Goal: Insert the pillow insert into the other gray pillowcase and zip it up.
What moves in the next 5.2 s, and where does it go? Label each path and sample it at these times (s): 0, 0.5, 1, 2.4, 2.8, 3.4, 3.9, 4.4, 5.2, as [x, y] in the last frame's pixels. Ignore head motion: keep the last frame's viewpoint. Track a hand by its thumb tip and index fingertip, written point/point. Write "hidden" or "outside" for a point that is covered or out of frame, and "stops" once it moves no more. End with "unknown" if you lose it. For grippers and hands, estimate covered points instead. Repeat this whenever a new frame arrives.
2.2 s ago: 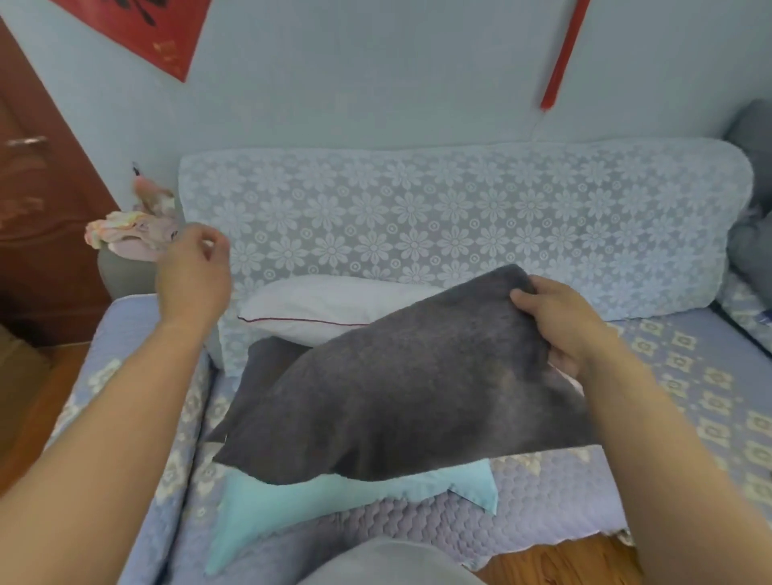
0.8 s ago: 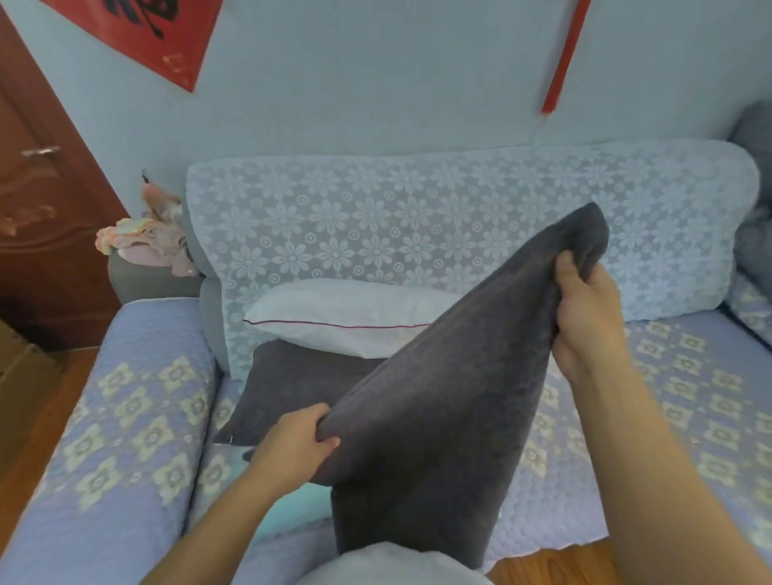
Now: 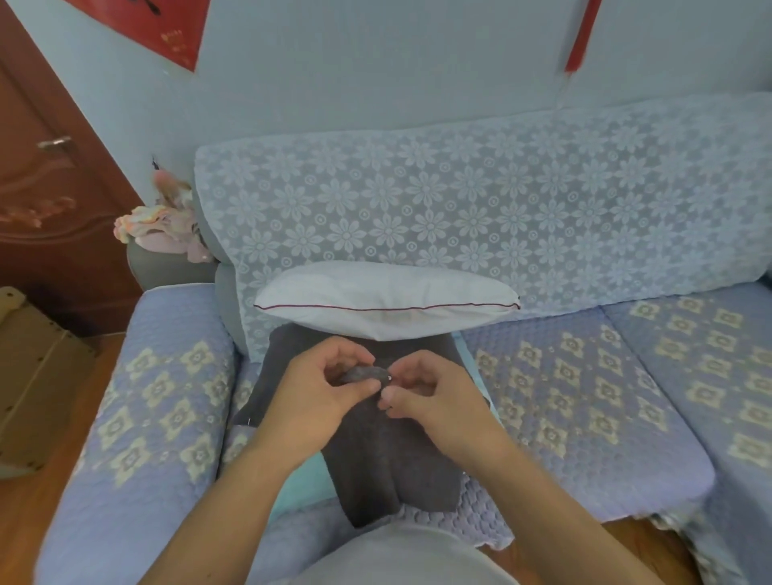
gray zippered pillowcase: [384, 452] [383, 459] [389, 431] [462, 417] [434, 440] [429, 426] [416, 394] [400, 390] [398, 385]
left hand: [377, 386]/[376, 365] [388, 389]/[393, 377] [327, 351]/[325, 341] [418, 476]/[409, 461] [442, 372]/[419, 381] [408, 344]/[399, 365] [289, 284]/[319, 276] [361, 297]/[365, 308] [363, 301]/[381, 299]
right hand: [387, 394]/[390, 377] [398, 396]/[410, 406] [493, 410]/[491, 410] [520, 324]/[517, 330] [446, 343]/[449, 353] [459, 385]/[458, 380] [428, 306]/[435, 322] [490, 274]/[459, 274] [395, 317]/[388, 313]

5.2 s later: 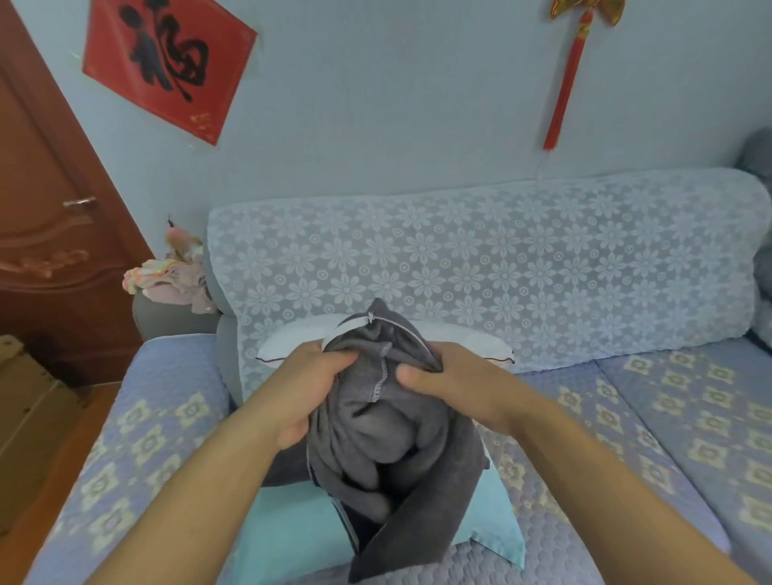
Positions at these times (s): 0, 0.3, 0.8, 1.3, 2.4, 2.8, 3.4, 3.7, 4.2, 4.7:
gray zippered pillowcase: [396, 440] [393, 448] [344, 469] [245, 443] [171, 434] [170, 376] [144, 270] [169, 274] [173, 274] [160, 263]
white pillow insert with red piping: [446, 338] [446, 338] [446, 338] [446, 338] [307, 306] [273, 283] [267, 278] [221, 240] [169, 215] [180, 221]
left hand: [364, 358]/[380, 356] [375, 405]/[376, 374] [329, 412]/[333, 403] [204, 427]/[229, 410] [129, 369]/[148, 372] [151, 286]/[158, 290] [121, 195]/[133, 199] [148, 167]/[155, 178] [186, 173]/[188, 179] [123, 207]/[155, 204]
right hand: [394, 374]/[387, 370] [408, 388]/[401, 385] [343, 390]/[334, 392] [244, 391]/[243, 389] [314, 281]/[332, 276] [318, 189]/[311, 195] [346, 192]/[352, 200] [354, 198]/[351, 199] [199, 191]/[204, 163] [202, 198]/[201, 183]

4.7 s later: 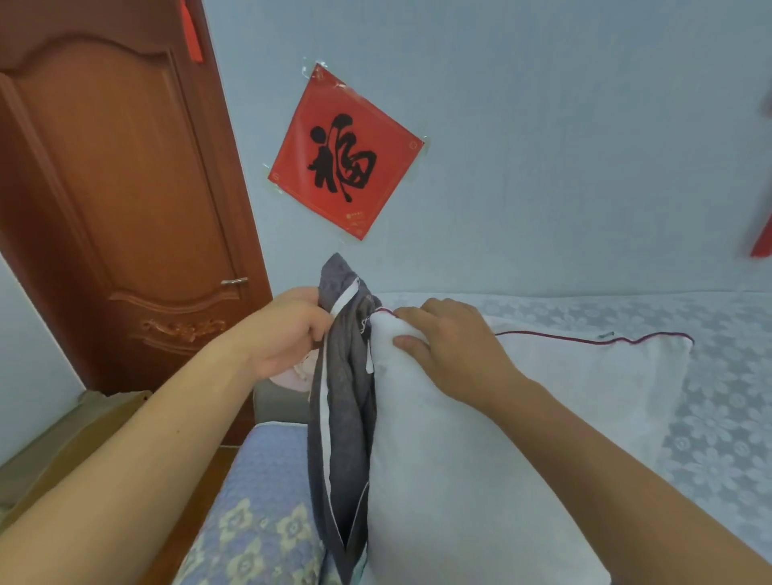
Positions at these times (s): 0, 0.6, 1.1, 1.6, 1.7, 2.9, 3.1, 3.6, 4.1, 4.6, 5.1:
gray zippered pillowcase: [344, 410] [373, 429] [397, 441] [416, 433] [417, 437] [429, 453] [433, 453] [430, 453] [425, 407] [457, 392] [446, 362]
white pillow insert with red piping: [482, 458] [508, 471] [518, 479] [527, 486] [528, 484] [529, 498] [528, 503] [530, 507] [506, 493] [527, 534] [505, 501]
left hand: [321, 343]/[344, 332] [419, 368]/[432, 315] [439, 360]/[435, 326] [407, 367]/[419, 368] [401, 354]/[412, 354] [430, 379]/[408, 379] [458, 367]/[455, 356] [447, 368]/[430, 351] [419, 335]/[409, 327] [397, 301]/[383, 294] [375, 293]/[349, 278]
right hand: [399, 332]/[395, 310] [432, 326]/[435, 322] [460, 322]/[451, 314] [494, 339]/[488, 331] [494, 348]/[493, 339] [504, 343]/[495, 333] [496, 339]/[485, 330] [487, 317]/[465, 320] [514, 330]/[507, 338] [607, 297]/[608, 315] [586, 291]/[565, 306]

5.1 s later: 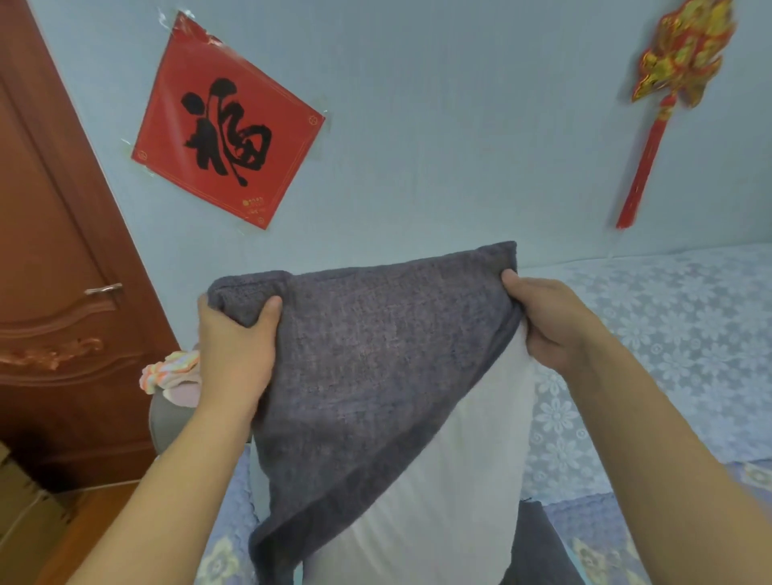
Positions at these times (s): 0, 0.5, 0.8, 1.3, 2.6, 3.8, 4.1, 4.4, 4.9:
gray zippered pillowcase: [368, 368] [266, 397] [266, 403] [258, 397] [284, 475] [488, 399] [508, 396] [474, 339] [469, 551]
white pillow insert with red piping: [440, 495] [406, 498] [399, 510] [395, 511] [369, 561] [449, 539] [461, 550] [441, 491] [362, 468]
left hand: [277, 298]/[242, 282] [401, 364]/[392, 365] [416, 378]/[414, 380] [385, 393]/[367, 402] [335, 352]/[336, 355] [317, 478]/[330, 507] [283, 474]/[290, 475] [223, 356]/[230, 351] outside
right hand: [502, 275]/[483, 291] [413, 336]/[398, 348] [413, 326]/[391, 369] [415, 338]/[394, 335] [344, 400]/[347, 382] [491, 278]/[504, 295] [544, 247]/[550, 269] [575, 217]/[562, 234] [586, 514]/[596, 541]

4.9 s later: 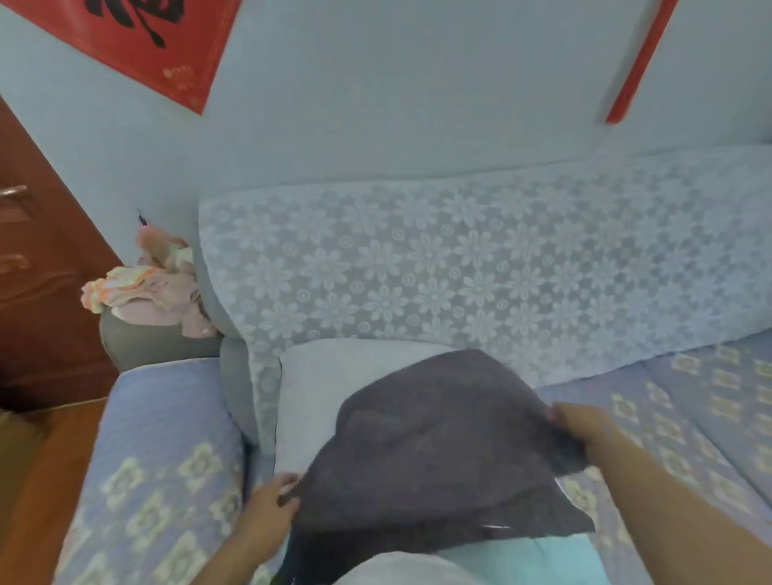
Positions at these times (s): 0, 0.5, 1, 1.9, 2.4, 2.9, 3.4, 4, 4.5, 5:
gray zippered pillowcase: [440, 440] [440, 436] [485, 451] [541, 441] [527, 442] [536, 447] [441, 258] [390, 305] [397, 294] [403, 287]
white pillow insert with red piping: [332, 380] [332, 380] [369, 388] [428, 404] [381, 422] [416, 408] [469, 425] [405, 485] [437, 457] [430, 434]
left hand: [293, 508]/[303, 493] [347, 406]/[334, 427] [402, 449]/[408, 434] [405, 439]/[405, 450] [325, 514]/[332, 506] [383, 437]/[389, 433] [476, 451]/[466, 460] [385, 370]/[384, 358] [399, 356]/[395, 358] [404, 337]/[393, 340]
right hand: [549, 404]/[555, 425] [517, 456]/[543, 439] [518, 451]/[525, 411] [541, 465]/[547, 452] [454, 464]/[453, 451] [461, 444]/[466, 442] [430, 332]/[429, 322] [393, 367]/[377, 357] [425, 317]/[433, 289] [409, 322]/[432, 335]

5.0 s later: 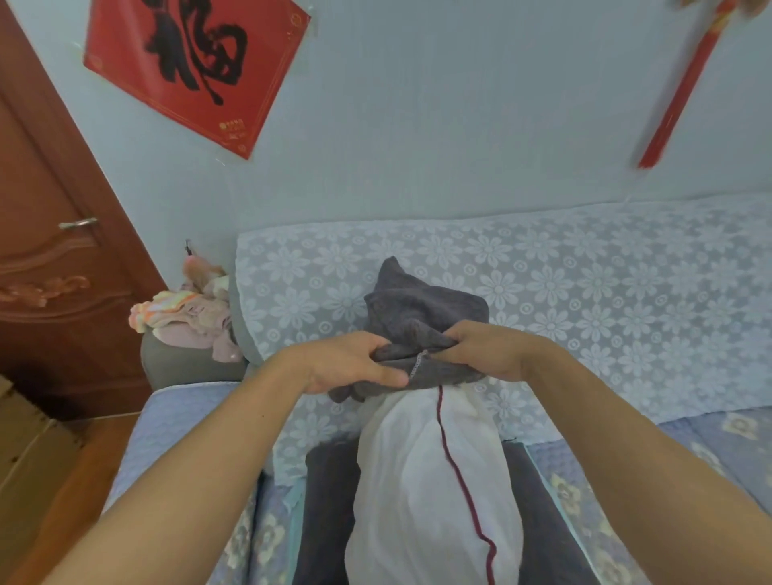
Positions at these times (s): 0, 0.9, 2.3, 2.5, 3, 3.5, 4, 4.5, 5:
gray zippered pillowcase: [416, 328] [415, 315] [407, 326] [404, 331] [401, 336] [385, 332] [332, 341] [233, 399] [251, 426]
white pillow insert with red piping: [432, 482] [441, 465] [435, 472] [434, 479] [432, 474] [423, 486] [390, 494] [364, 512] [374, 557]
left hand: [413, 378]/[404, 380] [413, 335]/[419, 345] [423, 366]/[428, 366] [413, 371]/[419, 366] [398, 392]/[405, 367] [408, 401]/[420, 361] [398, 387]/[403, 342] [330, 428]/[362, 375] [365, 461]/[375, 413]
right hand: [421, 364]/[444, 377] [428, 331]/[440, 342] [430, 342]/[423, 346] [418, 390]/[421, 387] [474, 373]/[474, 398] [484, 384]/[481, 370] [411, 429]/[403, 412] [385, 421]/[376, 403] [393, 458]/[388, 456]

